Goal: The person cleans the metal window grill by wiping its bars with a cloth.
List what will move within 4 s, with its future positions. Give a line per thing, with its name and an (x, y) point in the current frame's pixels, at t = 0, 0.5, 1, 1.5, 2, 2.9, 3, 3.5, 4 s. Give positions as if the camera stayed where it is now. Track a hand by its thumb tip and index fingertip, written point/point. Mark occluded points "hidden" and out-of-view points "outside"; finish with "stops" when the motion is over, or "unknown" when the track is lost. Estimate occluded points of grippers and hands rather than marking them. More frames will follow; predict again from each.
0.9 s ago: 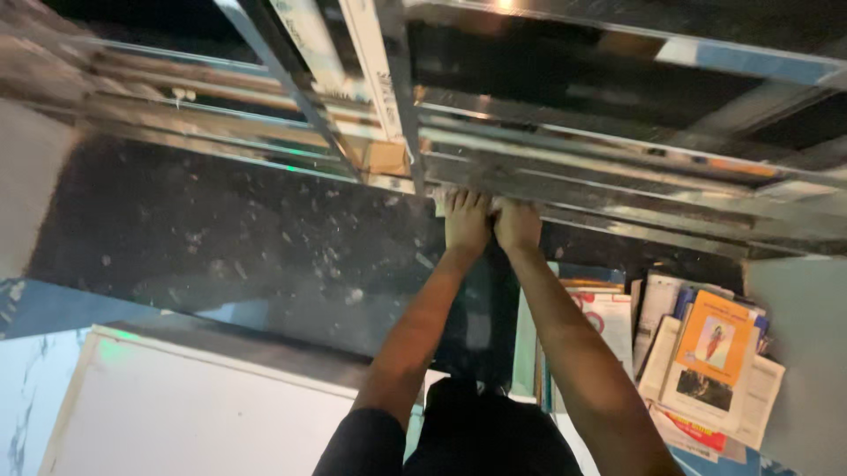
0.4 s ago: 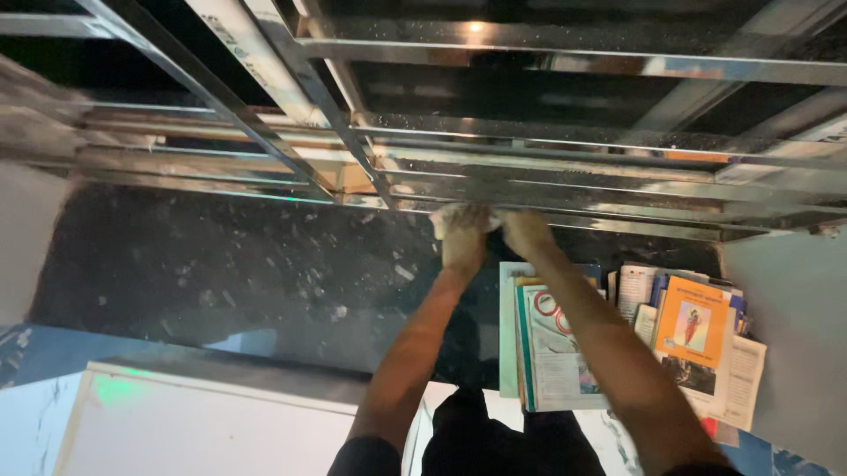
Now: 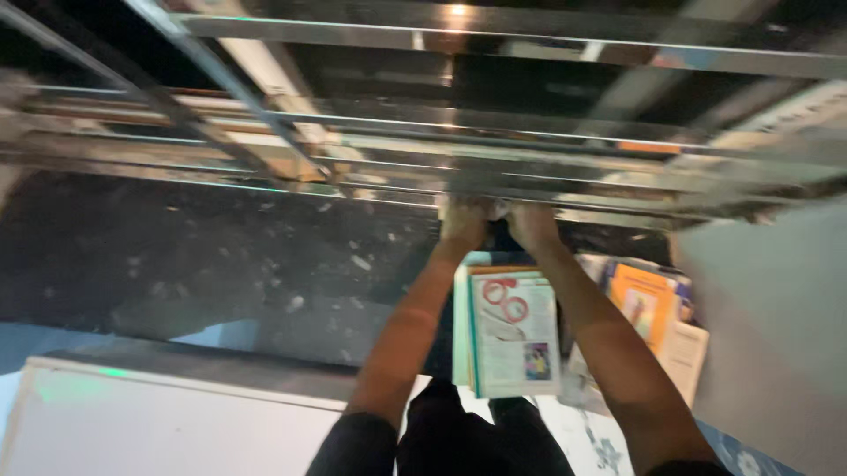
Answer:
light pink cloth: (491, 209) (545, 201) (595, 214) (618, 219) (626, 231) (632, 200) (638, 205) (676, 226) (735, 186)
left hand: (485, 216)/(489, 200) (535, 215)/(537, 190) (590, 237)/(596, 219) (613, 231)/(610, 215) (614, 248)/(628, 222) (611, 220)/(617, 187) (614, 220)/(626, 188) (645, 238)/(664, 209) (688, 199)/(731, 167)
right hand: (518, 218)/(517, 214) (560, 212)/(566, 212) (623, 204)/(631, 189) (635, 232)/(640, 215) (635, 240)/(640, 234) (654, 218)/(652, 193) (661, 227)/(659, 204) (707, 249)/(708, 222) (765, 206)/(766, 172)

